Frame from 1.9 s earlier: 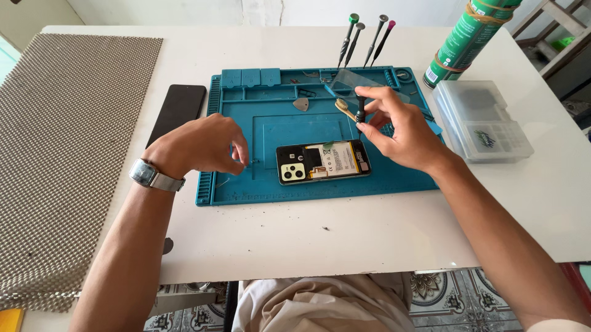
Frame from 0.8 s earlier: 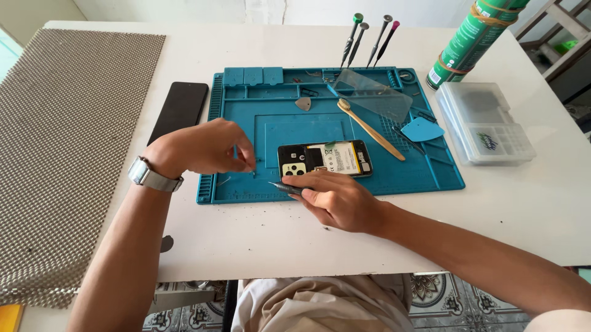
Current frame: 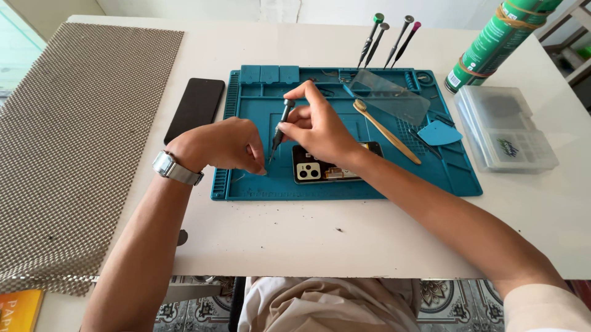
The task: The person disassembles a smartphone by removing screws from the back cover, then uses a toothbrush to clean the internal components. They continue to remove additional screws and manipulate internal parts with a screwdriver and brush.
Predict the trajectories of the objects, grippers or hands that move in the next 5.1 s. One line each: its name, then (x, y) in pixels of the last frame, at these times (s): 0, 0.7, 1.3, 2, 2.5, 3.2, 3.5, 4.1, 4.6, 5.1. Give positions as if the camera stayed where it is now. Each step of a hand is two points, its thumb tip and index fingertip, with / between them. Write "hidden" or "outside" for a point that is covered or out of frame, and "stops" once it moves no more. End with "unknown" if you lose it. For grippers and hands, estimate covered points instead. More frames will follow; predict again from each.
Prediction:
dark grey precision screwdriver: (281, 128) (347, 120) (372, 127) (369, 131) (398, 131) (397, 140) (398, 152) stops
left hand: (259, 175)/(257, 169) (315, 164)/(318, 156) (336, 156)/(336, 150) (333, 155)/(333, 148) (343, 203)/(342, 179) (340, 203)/(337, 183) stops
right hand: (282, 125)/(288, 102) (354, 125)/(371, 98) (379, 133)/(405, 107) (374, 143)/(397, 119) (399, 139)/(408, 109) (397, 150)/(402, 121) (407, 141)/(419, 143) (411, 149)/(427, 151) (410, 144)/(428, 147) (406, 144)/(424, 146)

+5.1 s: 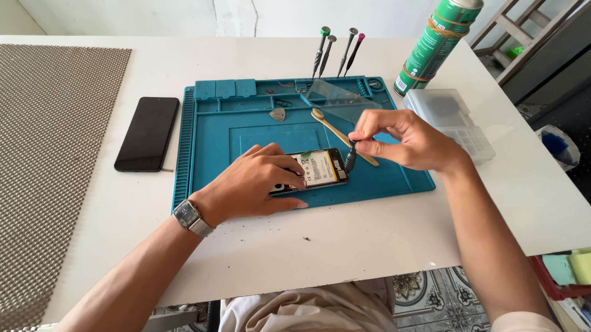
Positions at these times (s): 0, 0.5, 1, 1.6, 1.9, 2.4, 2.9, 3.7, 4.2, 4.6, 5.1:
dark grey precision screwdriver: (351, 157) (349, 148) (348, 146) (253, 132) (216, 131) (216, 133) (222, 129) (319, 124) (321, 126) (319, 129) (350, 109)
left hand: (301, 209)/(300, 190) (260, 202)/(266, 146) (264, 201)/(269, 147) (233, 145)/(233, 141) (216, 144)/(209, 142) (215, 143)/(206, 144) (221, 143)/(214, 142) (294, 161)/(295, 154) (290, 158)/(292, 152) (288, 158)/(292, 152) (301, 202)/(297, 148)
right hand: (358, 151)/(374, 152) (354, 161)/(347, 134) (349, 159)/(347, 130) (255, 150)/(247, 113) (217, 141)/(206, 109) (217, 141)/(205, 110) (223, 134)/(210, 99) (326, 132)/(342, 98) (326, 132)/(343, 100) (322, 136)/(339, 105) (352, 118)/(374, 83)

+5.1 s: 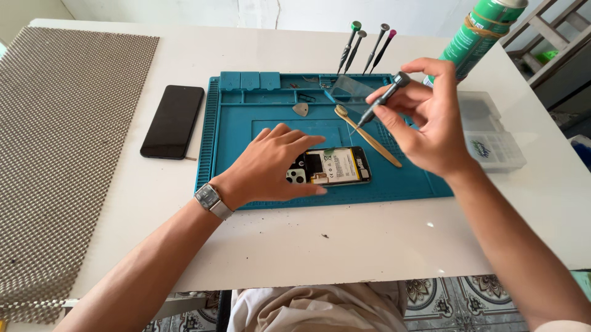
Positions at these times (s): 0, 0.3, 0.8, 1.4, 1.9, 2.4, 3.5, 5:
dark grey precision screwdriver: (379, 102) (388, 113) (385, 122) (376, 127) (368, 130) (368, 131) (298, 132) (345, 118)
left hand: (321, 195)/(320, 140) (314, 195)/(312, 139) (314, 192)/(321, 140) (312, 193)/(318, 143) (314, 191)/(314, 142) (313, 191)/(314, 143) (243, 131)/(247, 125) (316, 155)/(316, 149)
right hand: (381, 112)/(407, 77) (386, 118)/(406, 90) (384, 128)/(406, 100) (377, 134)/(392, 109) (374, 140)/(382, 127) (376, 139)/(384, 127) (301, 143)/(305, 112) (351, 126)/(373, 95)

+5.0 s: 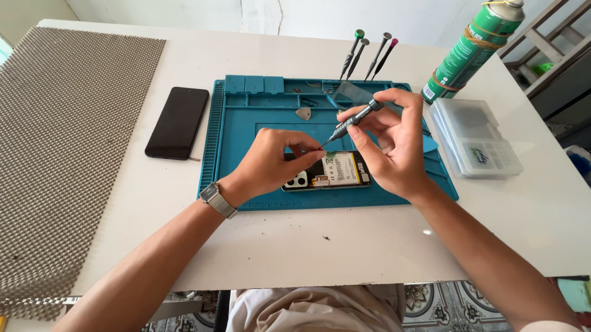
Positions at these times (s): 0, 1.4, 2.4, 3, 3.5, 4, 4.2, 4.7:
dark grey precision screwdriver: (349, 123) (349, 126) (384, 133) (379, 138) (381, 145) (383, 143) (382, 146) (368, 140)
left hand: (319, 159)/(319, 153) (319, 158)/(319, 153) (329, 205)/(330, 160) (353, 229)/(358, 170) (354, 230)/(358, 171) (352, 231)/(357, 171) (353, 233)/(358, 172) (257, 112)/(251, 112)
right hand: (354, 131)/(377, 100) (352, 135)/(374, 107) (382, 141)/(396, 111) (381, 146)/(389, 121) (388, 144)/(399, 135) (391, 146)/(400, 137) (387, 151)/(392, 135) (369, 152)/(378, 124)

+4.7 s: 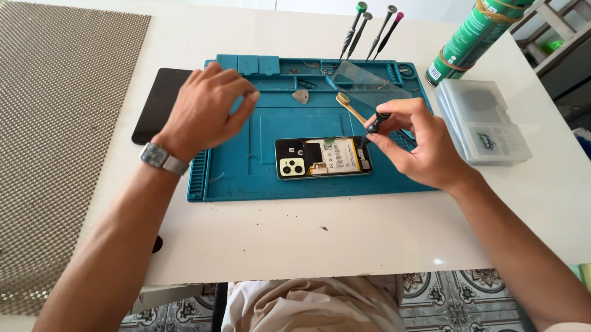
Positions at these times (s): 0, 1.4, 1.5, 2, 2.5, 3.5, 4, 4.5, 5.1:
dark grey precision screwdriver: (373, 127) (314, 97) (319, 100) (327, 97) (329, 96) (327, 99) (327, 101) (317, 115) (306, 122)
left hand: (255, 96)/(249, 96) (284, 144)/(294, 130) (298, 148)/(298, 135) (295, 133)/(295, 126) (304, 130)/(302, 123) (303, 131)/(302, 125) (301, 128)/(300, 113) (266, 106)/(263, 102) (271, 112)/(266, 110)
right hand: (374, 139)/(384, 110) (317, 105)/(329, 73) (324, 105)/(335, 74) (334, 102)/(349, 72) (333, 103)/(349, 73) (330, 107)/(343, 78) (327, 111)/(341, 80) (319, 123)/(327, 94) (311, 135)/(308, 101)

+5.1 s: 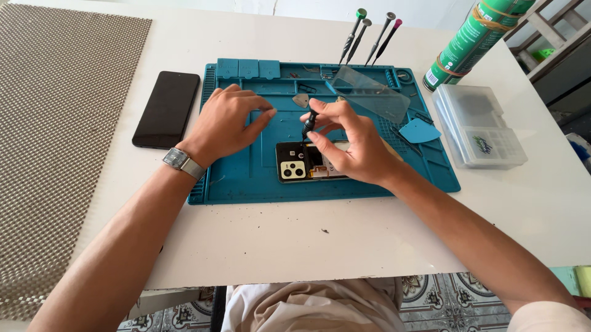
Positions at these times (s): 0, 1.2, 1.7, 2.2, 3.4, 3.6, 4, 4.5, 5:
dark grey precision screwdriver: (308, 125) (310, 129) (316, 120) (315, 107) (320, 103) (321, 104) (322, 103) (318, 106) (303, 120)
left hand: (272, 115)/(268, 112) (270, 126)/(281, 119) (276, 135)/(288, 129) (277, 135)/(282, 132) (295, 137)/(288, 130) (295, 137)/(288, 129) (295, 136)/(290, 129) (297, 140)/(289, 118) (264, 98)/(257, 104)
right hand: (313, 138)/(310, 104) (313, 140)/(321, 126) (317, 129)/(326, 111) (320, 106)/(334, 87) (325, 107)/(342, 85) (326, 107)/(342, 85) (326, 107)/(342, 86) (322, 111)/(339, 89) (304, 126)/(313, 100)

